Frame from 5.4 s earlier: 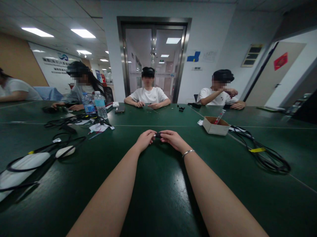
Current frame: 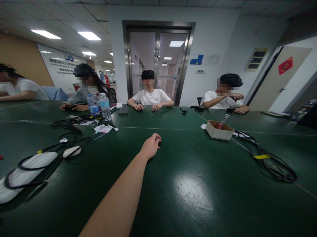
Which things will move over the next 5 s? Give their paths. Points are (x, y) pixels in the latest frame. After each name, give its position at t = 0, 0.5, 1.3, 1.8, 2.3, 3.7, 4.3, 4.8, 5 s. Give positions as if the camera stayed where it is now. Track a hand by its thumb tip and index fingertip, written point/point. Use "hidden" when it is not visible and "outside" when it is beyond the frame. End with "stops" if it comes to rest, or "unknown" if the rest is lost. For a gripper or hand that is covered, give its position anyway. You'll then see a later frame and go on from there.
left hand: (160, 139)/(161, 139) (159, 139)/(159, 137) (156, 136)/(157, 136) (158, 137)/(158, 136) (157, 137)/(156, 135) (158, 138)/(158, 138) (155, 134)/(155, 144) stops

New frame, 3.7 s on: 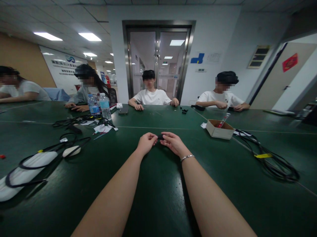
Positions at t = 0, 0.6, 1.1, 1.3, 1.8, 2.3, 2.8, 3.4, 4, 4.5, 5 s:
left hand: (157, 137)/(157, 138) (154, 133)/(154, 144) (152, 133)/(153, 144) (152, 133)/(153, 144) (153, 133)/(154, 142) stops

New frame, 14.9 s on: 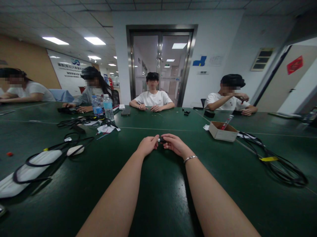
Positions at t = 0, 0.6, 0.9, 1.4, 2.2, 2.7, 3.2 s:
left hand: (159, 136)/(158, 145) (158, 138)/(159, 138) stops

